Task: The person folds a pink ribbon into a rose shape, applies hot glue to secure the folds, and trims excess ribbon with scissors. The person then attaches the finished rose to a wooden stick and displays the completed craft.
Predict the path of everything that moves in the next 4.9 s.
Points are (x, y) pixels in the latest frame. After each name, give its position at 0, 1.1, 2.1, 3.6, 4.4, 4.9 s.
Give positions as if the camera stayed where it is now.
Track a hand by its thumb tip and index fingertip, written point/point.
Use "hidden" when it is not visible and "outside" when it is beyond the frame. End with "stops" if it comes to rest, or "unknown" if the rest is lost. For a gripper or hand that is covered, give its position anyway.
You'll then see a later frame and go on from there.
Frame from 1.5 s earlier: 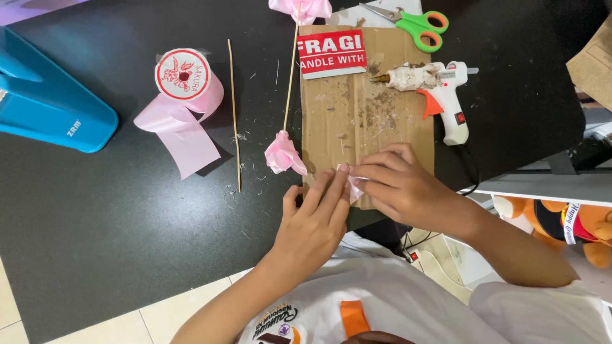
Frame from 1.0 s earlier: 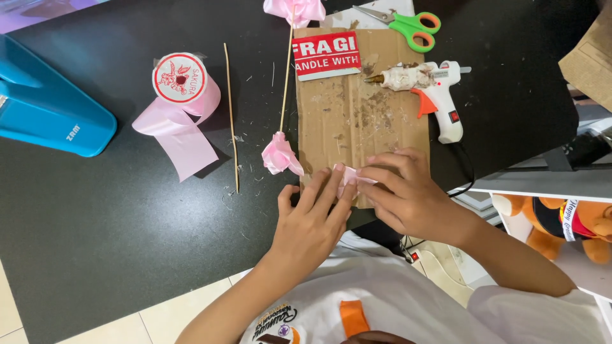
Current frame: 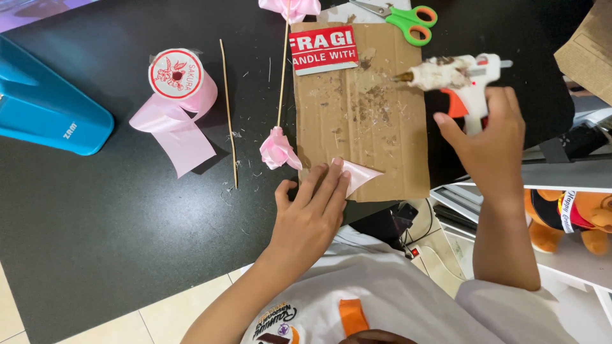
white hot glue gun: (463, 82) (431, 192) (427, 196) (438, 92) stops
right hand: (441, 117)/(471, 110) (410, 217)/(447, 206) (416, 219)/(444, 209) (422, 119)/(455, 116) (385, 178)/(362, 179) (380, 176)/(361, 180)

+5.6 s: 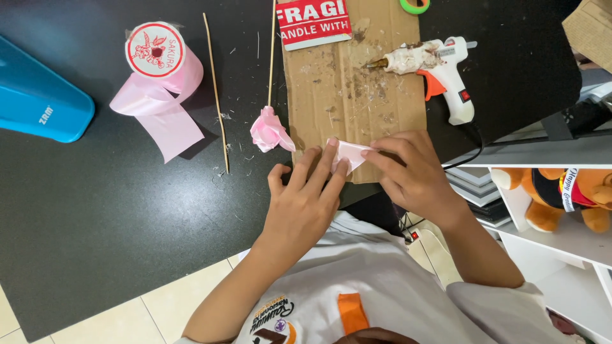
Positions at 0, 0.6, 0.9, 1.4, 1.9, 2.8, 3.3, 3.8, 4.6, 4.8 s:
small folded pink ribbon piece: (350, 155) (346, 157) (347, 158) (345, 167) (351, 153) stops
left hand: (335, 180)/(345, 165) (334, 183)/(346, 162) (336, 183)/(341, 156) (324, 180)/(332, 160) (338, 183)/(342, 163) stops
right hand: (387, 160)/(363, 156) (362, 155)/(364, 148) (361, 157)/(359, 151) (360, 155)/(354, 150) (376, 129)/(368, 122) (397, 119)/(393, 118) (561, 85)/(556, 88) outside/(611, 135) (356, 140)/(352, 131) (357, 138)/(352, 133)

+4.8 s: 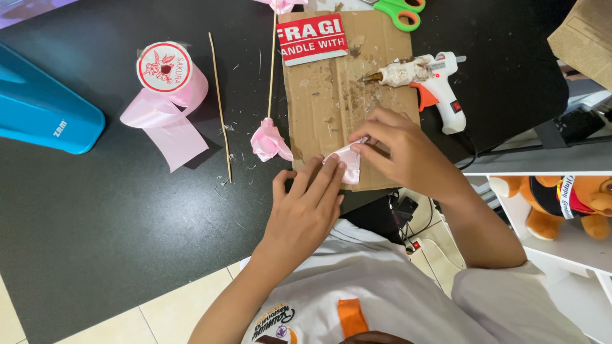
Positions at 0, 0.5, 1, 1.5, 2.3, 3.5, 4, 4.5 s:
left hand: (339, 192)/(343, 167) (337, 190)/(340, 165) (329, 193)/(331, 175) (329, 194)/(330, 175) (328, 191)/(329, 174) (321, 188)/(330, 178) (332, 183)/(340, 159) (330, 180)/(341, 161)
right hand: (357, 147)/(352, 142) (354, 150)/(350, 148) (353, 152)/(349, 154) (354, 151)/(349, 153) (355, 145)/(348, 146) (364, 145)/(342, 149) (364, 152)/(345, 150) (367, 153)/(348, 152)

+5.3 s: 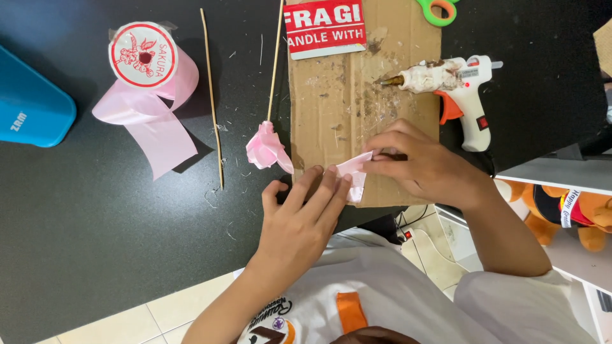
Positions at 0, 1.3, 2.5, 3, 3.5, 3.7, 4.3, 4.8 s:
left hand: (331, 198)/(345, 178) (332, 209)/(335, 185) (349, 210)/(346, 180) (349, 207)/(347, 185) (349, 206)/(348, 181) (348, 207)/(348, 178) (347, 206)/(348, 183) (347, 206)/(346, 185)
right hand: (376, 165)/(355, 164) (379, 163)/(361, 167) (362, 161)/(369, 163) (371, 169)/(358, 169) (365, 175)/(359, 179) (364, 179)/(360, 180) (369, 181)/(359, 182) (375, 182)/(359, 183)

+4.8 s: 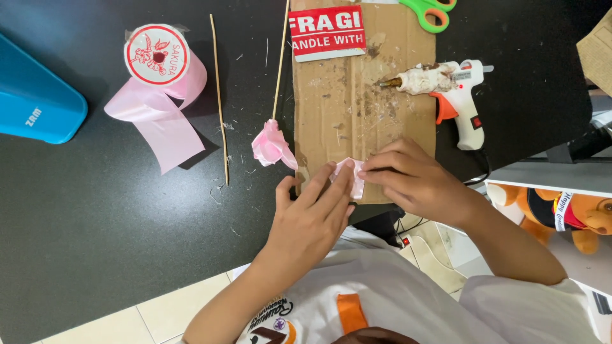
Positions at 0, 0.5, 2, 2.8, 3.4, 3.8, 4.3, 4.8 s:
small folded pink ribbon piece: (353, 177) (355, 175) (357, 176) (355, 176) (354, 176) (351, 180) (350, 180) (349, 163)
left hand: (350, 200)/(349, 180) (352, 195)/(356, 171) (355, 198)/(353, 172) (355, 198)/(352, 172) (350, 196)/(354, 168) (354, 196)/(338, 162) (351, 195)/(341, 162) (336, 193)/(313, 159)
right hand: (377, 178)/(361, 177) (376, 182)/(361, 176) (384, 176)/(362, 174) (387, 173)/(364, 167) (375, 170)/(366, 160) (361, 171)/(357, 162) (359, 172)/(355, 164) (362, 167)/(361, 160)

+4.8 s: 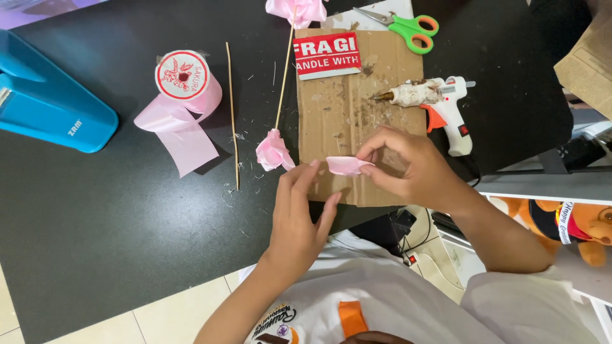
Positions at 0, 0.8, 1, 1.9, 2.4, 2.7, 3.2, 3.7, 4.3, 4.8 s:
small folded pink ribbon piece: (348, 166) (341, 178) (341, 178) (344, 168) (352, 166) (341, 170) (342, 185) (347, 202) (354, 205) (354, 202)
left hand: (337, 194)/(316, 160) (332, 194)/(316, 168) (333, 193)/(316, 168) (328, 187)/(309, 167) (356, 197)/(345, 183) (337, 189)/(318, 177) (329, 185)/(326, 159) (340, 189)/(341, 182) (349, 200)/(354, 196) (355, 203)/(356, 196)
right hand: (360, 170)/(359, 162) (348, 183)/(348, 186) (347, 184)/(349, 188) (363, 172)/(365, 173) (356, 183)/(357, 194) (347, 183)/(347, 195) (358, 192)/(354, 207) (364, 195)/(360, 206) (359, 192)/(362, 193) (359, 192)/(361, 192)

